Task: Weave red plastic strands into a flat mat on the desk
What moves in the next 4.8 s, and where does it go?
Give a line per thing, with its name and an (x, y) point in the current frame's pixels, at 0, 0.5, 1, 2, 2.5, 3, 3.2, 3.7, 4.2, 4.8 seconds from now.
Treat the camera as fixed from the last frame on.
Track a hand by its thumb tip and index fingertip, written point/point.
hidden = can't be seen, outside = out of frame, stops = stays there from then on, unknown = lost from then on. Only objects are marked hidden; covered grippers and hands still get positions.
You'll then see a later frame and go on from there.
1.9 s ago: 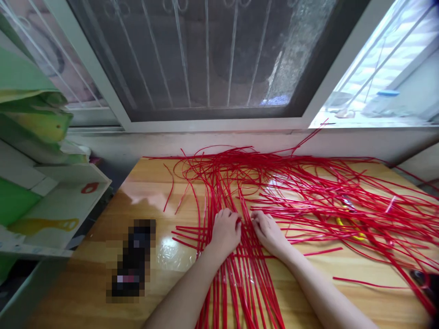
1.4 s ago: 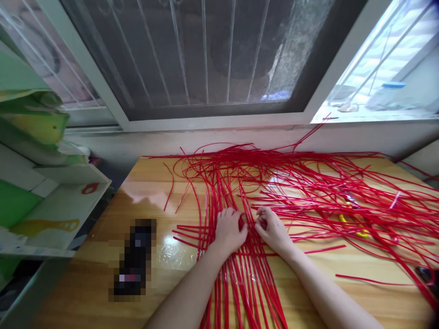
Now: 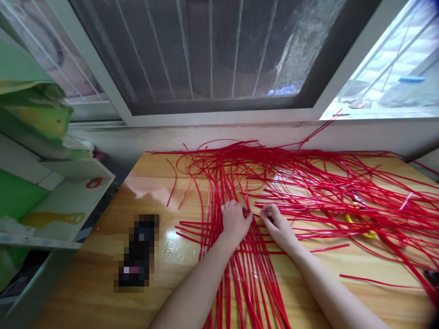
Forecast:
left hand: (251, 213)/(247, 211) (215, 226)/(211, 215) (139, 263)/(108, 249) (136, 262)/(106, 250) (131, 262)/(105, 250) (132, 263)/(106, 252) (135, 263)/(107, 250) (135, 263)/(107, 250) (119, 261)/(102, 253) (215, 261)/(215, 245)

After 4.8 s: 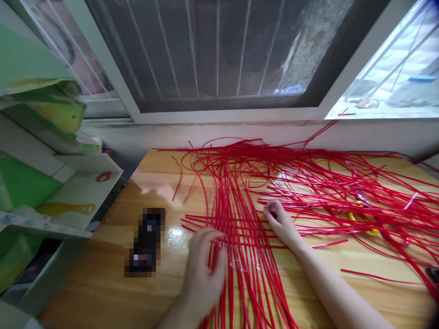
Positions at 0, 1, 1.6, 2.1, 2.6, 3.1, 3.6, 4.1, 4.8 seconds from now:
red plastic weaving strand: (263, 211) (263, 212) (259, 213) (261, 212) (260, 213) (258, 213) (259, 213) (255, 213) (254, 211)
left hand: (220, 250)/(219, 235) (255, 220)/(254, 211) (253, 219)/(254, 212) (258, 218)/(255, 211) (258, 218)/(254, 211) (257, 218)/(254, 212) (253, 217)/(254, 212) (254, 218)/(248, 205) (256, 216)/(247, 204)
right hand: (264, 210)/(266, 209) (266, 210)/(269, 210) (263, 214)/(261, 215) (264, 212)/(261, 213) (262, 214)/(258, 212) (258, 214)/(259, 218) (261, 214)/(260, 217) (257, 214)/(253, 206) (259, 212)/(255, 213)

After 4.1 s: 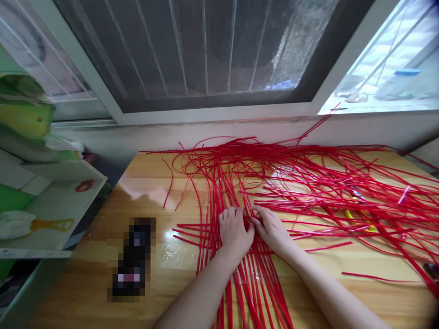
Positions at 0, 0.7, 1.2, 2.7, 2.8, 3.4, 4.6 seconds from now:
left hand: (251, 222)/(244, 208) (253, 220)/(243, 207) (252, 218)/(245, 213) (241, 216)/(237, 210) (242, 217)/(238, 212) (239, 212)/(241, 206) (243, 209)/(239, 211)
right hand: (254, 218)/(250, 209) (255, 215)/(252, 217) (256, 216)/(253, 217) (258, 220)/(253, 209) (251, 223)/(246, 214) stops

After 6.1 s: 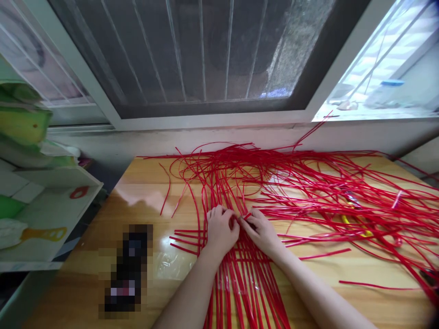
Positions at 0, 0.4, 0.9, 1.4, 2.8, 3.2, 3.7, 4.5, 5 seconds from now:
left hand: (234, 220)/(235, 216) (234, 222)/(236, 212) (235, 215)/(229, 206) (236, 217)/(233, 214) (234, 218)/(235, 215) (232, 217)/(236, 212) (228, 211)/(229, 206) (231, 220)/(231, 214) (226, 213)/(227, 208)

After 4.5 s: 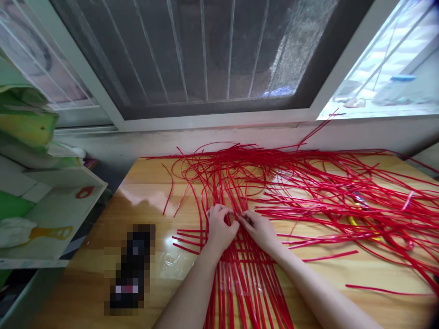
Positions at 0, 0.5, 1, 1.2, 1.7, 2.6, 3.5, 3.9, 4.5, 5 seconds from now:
red plastic weaving strand: (237, 216) (237, 220) (233, 218) (229, 221) (234, 218) (233, 219) (230, 215) stops
left hand: (233, 221)/(234, 215) (229, 214)/(230, 208) (222, 219)/(223, 215) (226, 214)/(226, 214) (219, 201)/(225, 206) (231, 224)/(233, 224) (222, 217)/(220, 210) (218, 204)/(219, 207) (224, 215)/(223, 216) (224, 216)/(226, 212)
right hand: (239, 218)/(240, 222) (242, 223)/(240, 221) (235, 227)/(228, 219) (233, 227)/(227, 223) (237, 223)/(234, 221) (236, 221)/(233, 222) (235, 224)/(231, 217) (229, 222)/(229, 223) stops

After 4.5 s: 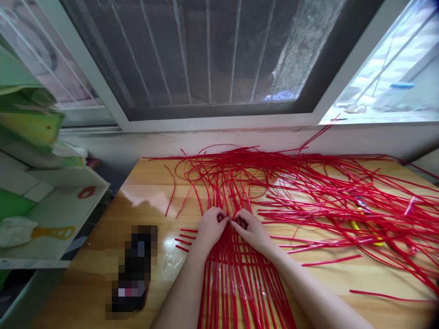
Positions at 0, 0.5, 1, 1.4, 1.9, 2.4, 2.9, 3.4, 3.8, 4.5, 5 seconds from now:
left hand: (227, 218)/(226, 219) (227, 218)/(229, 215) (221, 219)/(220, 210) (221, 228)/(222, 216) (221, 227)/(222, 215) (222, 229)/(222, 216) (218, 218)/(218, 211) (223, 213)/(223, 211) (224, 214)/(222, 207) (224, 215)/(222, 208) (223, 220)/(221, 214)
right hand: (233, 221)/(234, 224) (234, 223)/(233, 225) (231, 228)/(226, 219) (229, 222)/(226, 225) (230, 223)/(227, 225) (230, 224)/(226, 225) (230, 223)/(226, 225) (232, 220)/(228, 224) (232, 221)/(229, 224) stops

